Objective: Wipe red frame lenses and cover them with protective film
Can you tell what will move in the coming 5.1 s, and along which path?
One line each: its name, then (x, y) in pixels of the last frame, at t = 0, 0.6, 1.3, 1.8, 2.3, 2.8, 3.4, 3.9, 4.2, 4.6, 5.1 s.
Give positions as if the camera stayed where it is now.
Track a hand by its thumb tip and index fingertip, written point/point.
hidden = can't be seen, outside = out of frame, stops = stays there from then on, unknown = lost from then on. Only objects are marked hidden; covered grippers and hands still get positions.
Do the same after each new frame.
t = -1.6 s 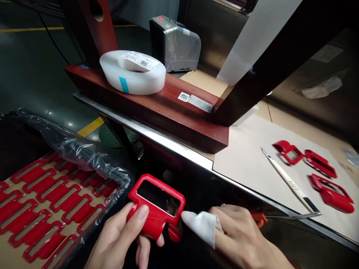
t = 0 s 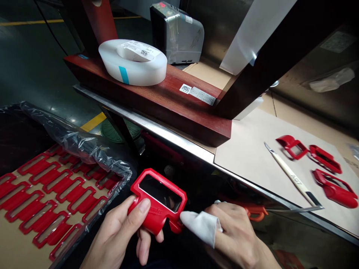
red plastic frame with clear lens: (158, 202) (159, 203) (160, 205) stops
white wiping cloth: (201, 226) (203, 208) (200, 202) (207, 225) (187, 244) (186, 243) (184, 247) stops
left hand: (153, 199)/(161, 223) (155, 200)/(160, 228) (157, 200)/(162, 230) (155, 199)/(160, 228) (161, 202)/(164, 230) (160, 200)/(162, 229) (157, 198)/(162, 224) (159, 200)/(163, 228) stops
right hand: (204, 228)/(188, 220) (204, 213)/(193, 208) (202, 207)/(188, 198) (201, 204)/(191, 200) (190, 212)/(180, 220) (187, 210)/(175, 211) (187, 218)/(170, 207) (185, 212)/(172, 215) (185, 213)/(173, 214) (186, 213)/(171, 208) (187, 210)/(172, 209)

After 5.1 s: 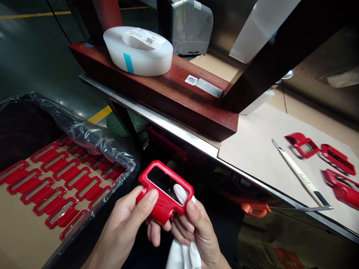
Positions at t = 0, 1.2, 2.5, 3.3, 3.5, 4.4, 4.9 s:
white wiping cloth: (184, 235) (183, 238) (182, 240) (181, 244) stops
right hand: (188, 200)/(173, 199) (197, 203)/(186, 219) (199, 208)/(183, 226) (202, 208)/(187, 232) (201, 204)/(187, 235) (199, 200)/(188, 236) (202, 201)/(188, 236)

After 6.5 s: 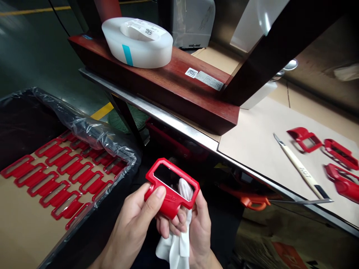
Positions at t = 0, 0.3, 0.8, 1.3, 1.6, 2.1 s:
white wiping cloth: (178, 235) (179, 236) (178, 236) (177, 231) (180, 230) (182, 229)
left hand: (166, 187)/(175, 208) (165, 187)/(175, 207) (166, 188)/(175, 209) (167, 188)/(177, 201) (171, 193)/(177, 203) (172, 191)/(179, 207)
right hand: (194, 188)/(185, 227) (196, 188)/(185, 222) (197, 186)/(186, 224) (194, 185)/(183, 225) (196, 186)/(183, 219) (197, 182)/(182, 215)

